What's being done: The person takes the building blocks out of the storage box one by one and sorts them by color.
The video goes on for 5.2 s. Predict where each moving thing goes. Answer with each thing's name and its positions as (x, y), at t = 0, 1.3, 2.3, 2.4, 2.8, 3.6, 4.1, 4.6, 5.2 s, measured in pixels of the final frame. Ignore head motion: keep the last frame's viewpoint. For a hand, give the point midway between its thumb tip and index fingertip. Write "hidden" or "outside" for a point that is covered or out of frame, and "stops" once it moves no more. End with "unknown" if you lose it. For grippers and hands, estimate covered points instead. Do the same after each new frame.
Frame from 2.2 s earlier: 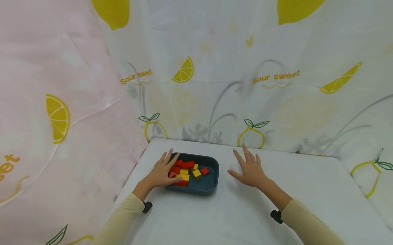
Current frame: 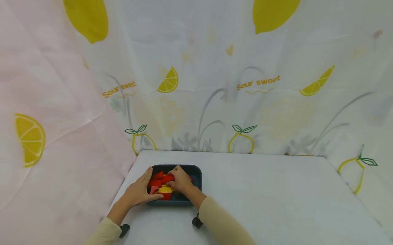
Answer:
red rectangular block: (168, 179) (204, 163) (210, 171) stops
right hand: (163, 180) (200, 165) (206, 174) (206, 173) (207, 173) (206, 172) (206, 171) (208, 161) (174, 175)

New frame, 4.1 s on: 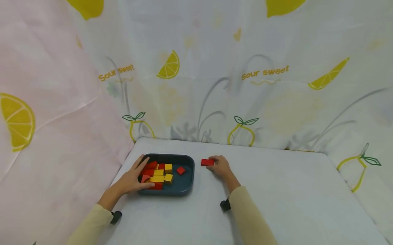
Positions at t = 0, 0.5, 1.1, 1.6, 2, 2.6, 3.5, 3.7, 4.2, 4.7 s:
right hand: (205, 163) (207, 153) (173, 166) (155, 172) (150, 167) (146, 166) (151, 168) (149, 166) stops

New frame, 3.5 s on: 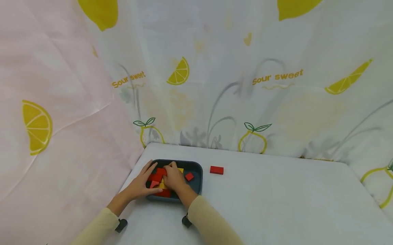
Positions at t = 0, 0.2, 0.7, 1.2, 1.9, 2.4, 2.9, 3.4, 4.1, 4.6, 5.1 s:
red rectangular block: (162, 171) (161, 170) (161, 172) (161, 169) (168, 163) (196, 162) (226, 163) (230, 171) stops
right hand: (160, 173) (158, 170) (158, 172) (157, 169) (164, 165) (194, 163) (223, 165) (228, 172) stops

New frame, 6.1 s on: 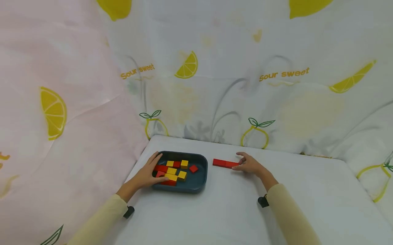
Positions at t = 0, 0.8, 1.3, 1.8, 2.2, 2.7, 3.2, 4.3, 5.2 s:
red rectangular block: (161, 168) (161, 168) (161, 168) (161, 168) (161, 168) (161, 168) (161, 168) (161, 169) (165, 159)
right hand: (230, 161) (214, 157) (194, 162) (174, 167) (170, 168) (167, 167) (163, 170) (160, 168) (161, 160)

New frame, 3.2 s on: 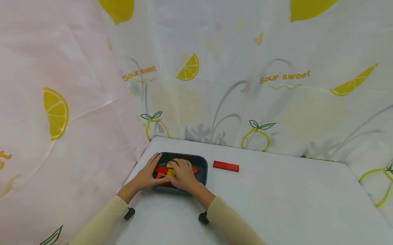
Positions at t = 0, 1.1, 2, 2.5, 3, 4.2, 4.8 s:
red rectangular block: (161, 170) (162, 170) (166, 160) (164, 163) (164, 163) (196, 159) (228, 159)
right hand: (163, 171) (160, 169) (162, 161) (162, 163) (161, 164) (193, 162) (225, 161)

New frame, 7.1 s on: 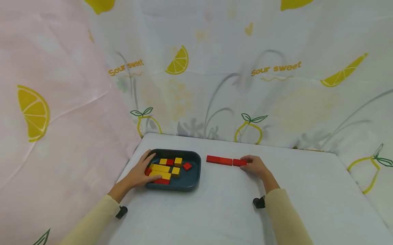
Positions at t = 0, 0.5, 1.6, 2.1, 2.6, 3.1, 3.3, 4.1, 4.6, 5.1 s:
right hand: (238, 164) (237, 164) (236, 160) (240, 154) (204, 152) (181, 161) (172, 164) (155, 171) (145, 175) (145, 174)

